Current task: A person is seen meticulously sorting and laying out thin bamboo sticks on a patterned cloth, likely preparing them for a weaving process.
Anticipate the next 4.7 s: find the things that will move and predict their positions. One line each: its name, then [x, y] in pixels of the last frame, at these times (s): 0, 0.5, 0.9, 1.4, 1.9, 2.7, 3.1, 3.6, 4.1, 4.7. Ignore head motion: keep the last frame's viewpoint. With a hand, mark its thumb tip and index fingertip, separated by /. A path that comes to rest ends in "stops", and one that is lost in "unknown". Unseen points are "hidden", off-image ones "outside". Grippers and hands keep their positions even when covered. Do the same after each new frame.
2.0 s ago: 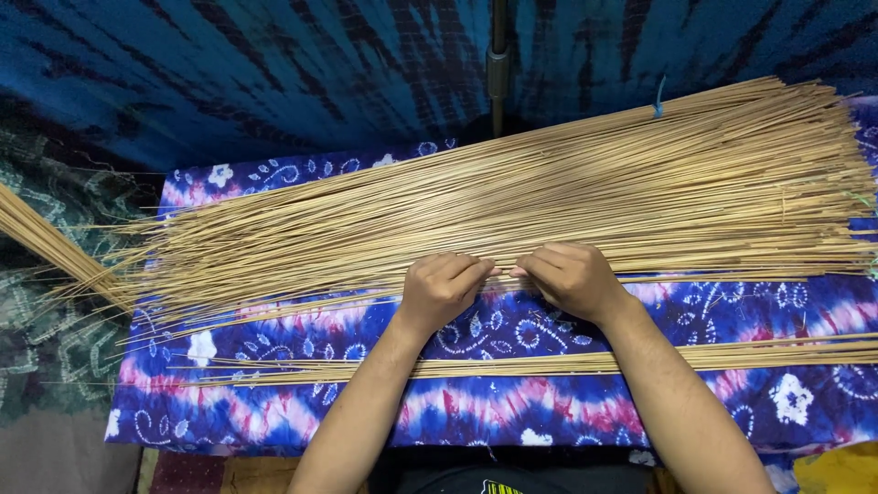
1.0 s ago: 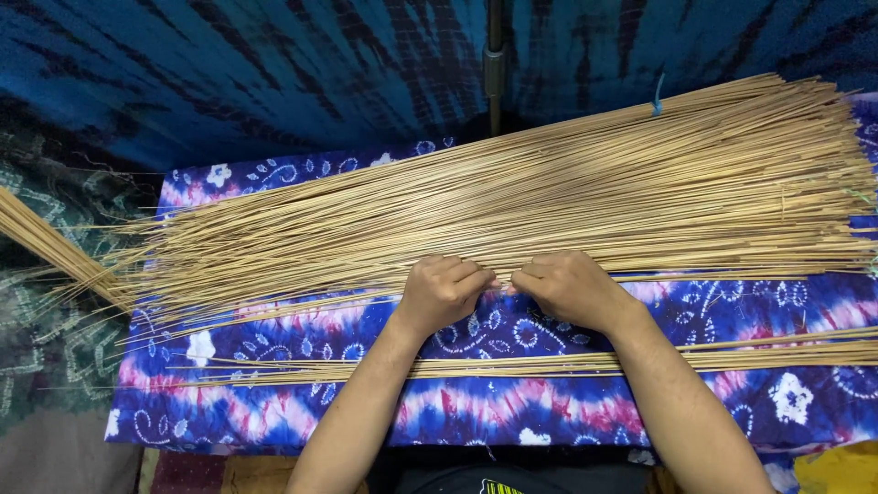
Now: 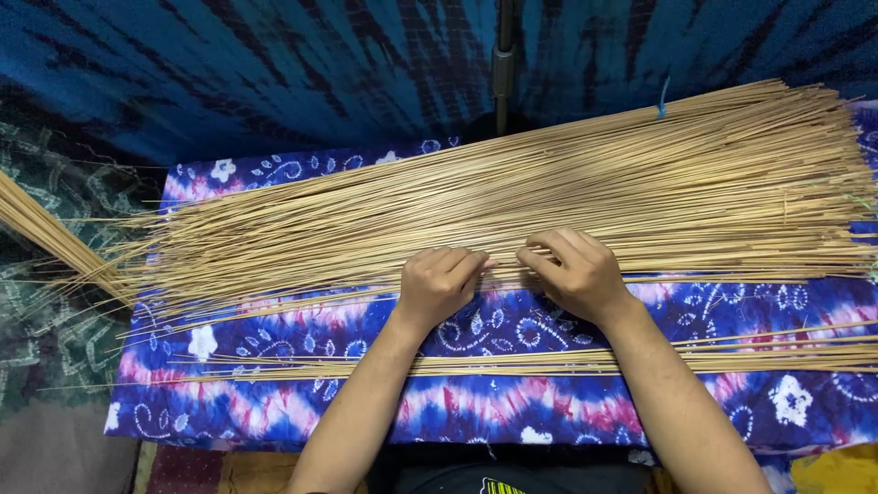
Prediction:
thin bamboo stick: [505, 258] [509, 261] [510, 264] [507, 262] [504, 257] [506, 260] [504, 261] [505, 264] [503, 249] [503, 223]
left hand: [485, 257]/[483, 260] [489, 260]/[487, 264] [492, 262]/[489, 265] [491, 262]/[489, 263] [489, 260]/[488, 260] [490, 260]/[487, 260] [488, 259]/[486, 263] [491, 261]/[487, 265] [478, 251]/[478, 251] [449, 235]/[454, 230]
right hand: [534, 258]/[520, 254] [533, 254]/[528, 262] [537, 254]/[535, 265] [524, 255]/[535, 260] [538, 257]/[518, 260] [537, 257]/[519, 264] [531, 261]/[520, 264] [523, 263]/[521, 266] [536, 247]/[537, 249] [560, 227]/[571, 234]

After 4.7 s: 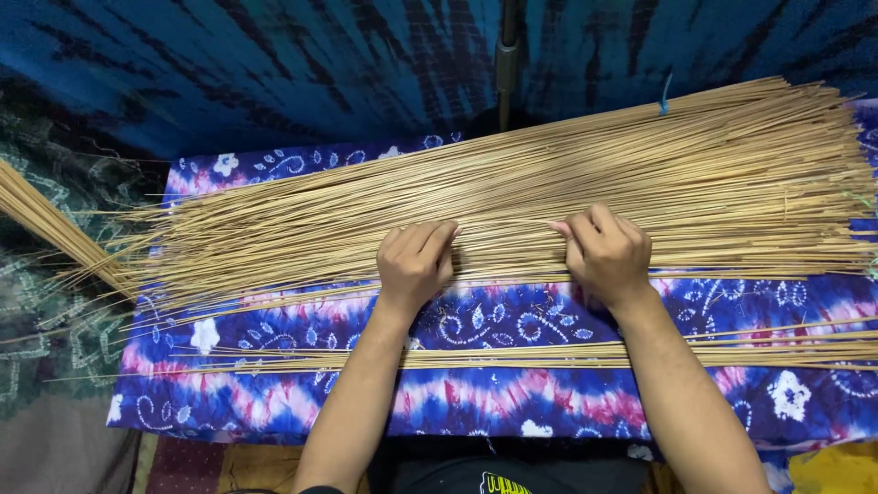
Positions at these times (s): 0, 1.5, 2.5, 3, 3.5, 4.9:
thin bamboo stick: [503, 220] [507, 255] [507, 218] [505, 244] [504, 258] [511, 245]
left hand: [450, 231]/[455, 226] [478, 254]/[483, 257] [440, 234]/[444, 237] [459, 247]/[470, 251] [477, 257]/[486, 261] [464, 253]/[473, 256]
right hand: [560, 223]/[571, 231] [536, 254]/[546, 256] [575, 223]/[596, 233] [547, 246]/[572, 258] [528, 258]/[552, 268] [560, 249]/[581, 257]

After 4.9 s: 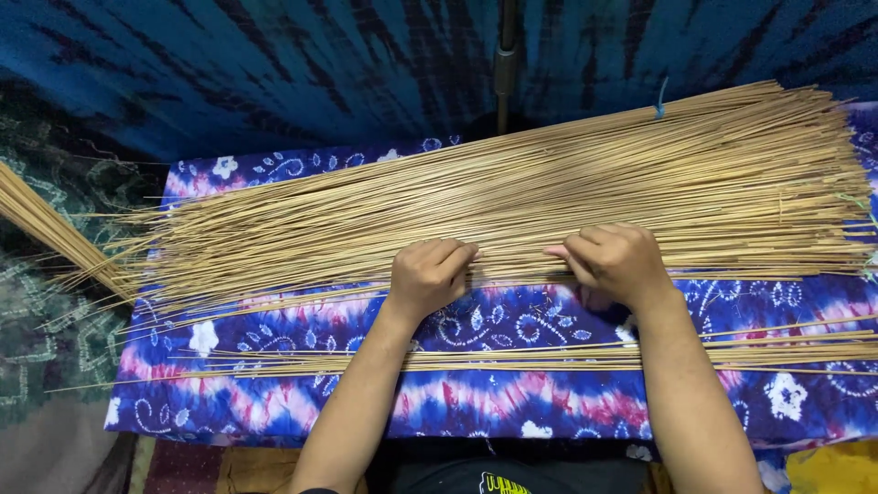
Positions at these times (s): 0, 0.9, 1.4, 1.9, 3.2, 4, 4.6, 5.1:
thin bamboo stick: [510, 246] [507, 238] [509, 255] [507, 261] [513, 218] [507, 264] [511, 238] [507, 250]
left hand: [463, 253]/[472, 256] [458, 248]/[468, 249] [470, 258]/[479, 260] [478, 261]/[484, 266] [430, 232]/[441, 234] [462, 268]/[473, 272] [449, 247]/[455, 254] [452, 254]/[454, 265]
right hand: [559, 249]/[579, 257] [554, 240]/[571, 245] [544, 252]/[568, 260] [533, 259]/[562, 268] [600, 219]/[634, 243] [538, 263]/[571, 274] [577, 233]/[609, 253] [563, 249]/[593, 264]

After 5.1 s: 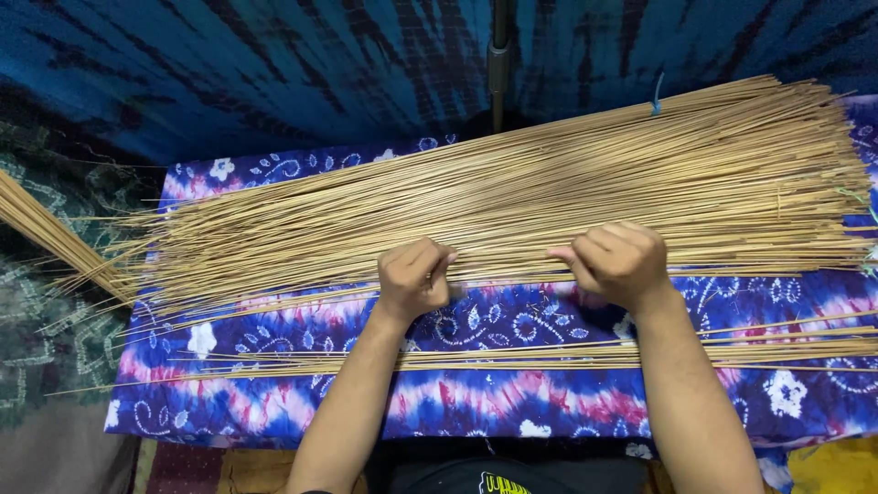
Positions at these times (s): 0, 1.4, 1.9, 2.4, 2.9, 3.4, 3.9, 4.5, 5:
thin bamboo stick: [503, 248] [497, 207] [505, 276] [497, 223] [498, 256] [500, 251] [500, 281] [499, 267] [504, 225]
left hand: [449, 252]/[451, 263] [408, 228]/[412, 232] [469, 281]/[478, 285] [396, 248]/[413, 248] [441, 273]/[453, 269] [426, 266]/[431, 270] [473, 293]/[476, 296] [477, 284]/[481, 284] [441, 251]/[446, 251]
right hand: [559, 247]/[590, 261] [586, 223]/[605, 234] [526, 273]/[542, 282] [587, 220]/[605, 239] [544, 256]/[560, 265] [563, 252]/[600, 264] [513, 282]/[546, 288] [522, 280]/[517, 274] [571, 229]/[582, 224]

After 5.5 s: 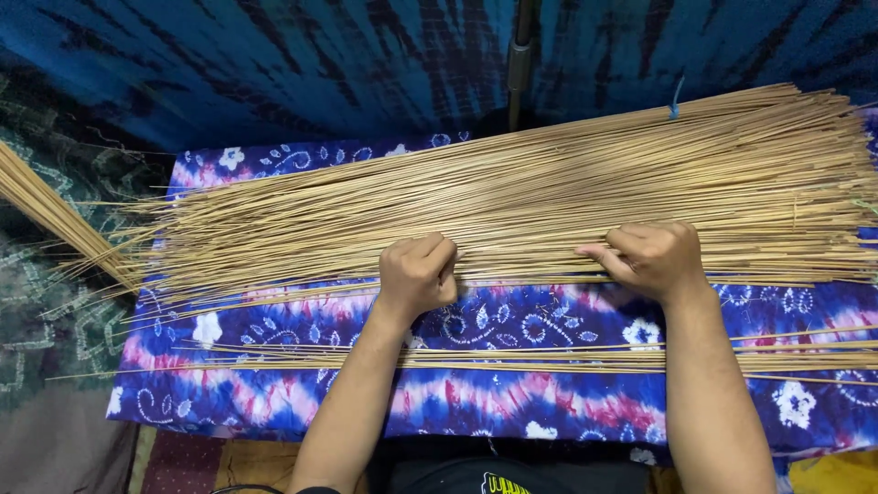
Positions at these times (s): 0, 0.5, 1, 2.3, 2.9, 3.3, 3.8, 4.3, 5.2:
thin bamboo stick: [516, 243] [516, 255] [516, 268] [515, 277] [513, 253] [519, 300] [514, 233] [512, 231] [508, 252]
left hand: [441, 261]/[443, 270] [444, 263]/[443, 280] [456, 269]/[448, 288] [487, 286]/[494, 286] [454, 263]/[456, 272] [483, 304]/[486, 310] [449, 256]/[455, 255] [442, 252]/[443, 259] [457, 274]/[465, 271]
right hand: [584, 245]/[624, 257] [583, 253]/[629, 266] [573, 265]/[619, 274] [528, 281]/[564, 279] [570, 256]/[604, 266] [515, 305]/[553, 305] [587, 243]/[590, 249] [584, 233]/[618, 250] [550, 261]/[564, 266]

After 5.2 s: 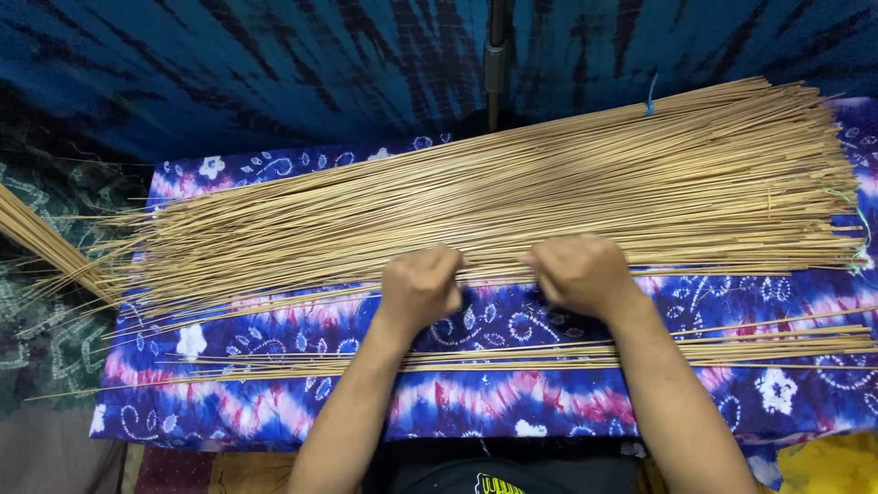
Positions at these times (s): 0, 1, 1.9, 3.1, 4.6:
thin bamboo stick: [494, 255] [490, 197] [497, 273] [489, 231] [500, 253]
left hand: [444, 278]/[452, 275] [406, 220]/[407, 226] [449, 284]/[456, 285] [422, 243]/[424, 246] [437, 267]/[437, 276]
right hand: [536, 263]/[550, 268] [568, 222]/[599, 247] [536, 270]/[560, 278] [557, 235]/[592, 257] [556, 253]/[591, 261]

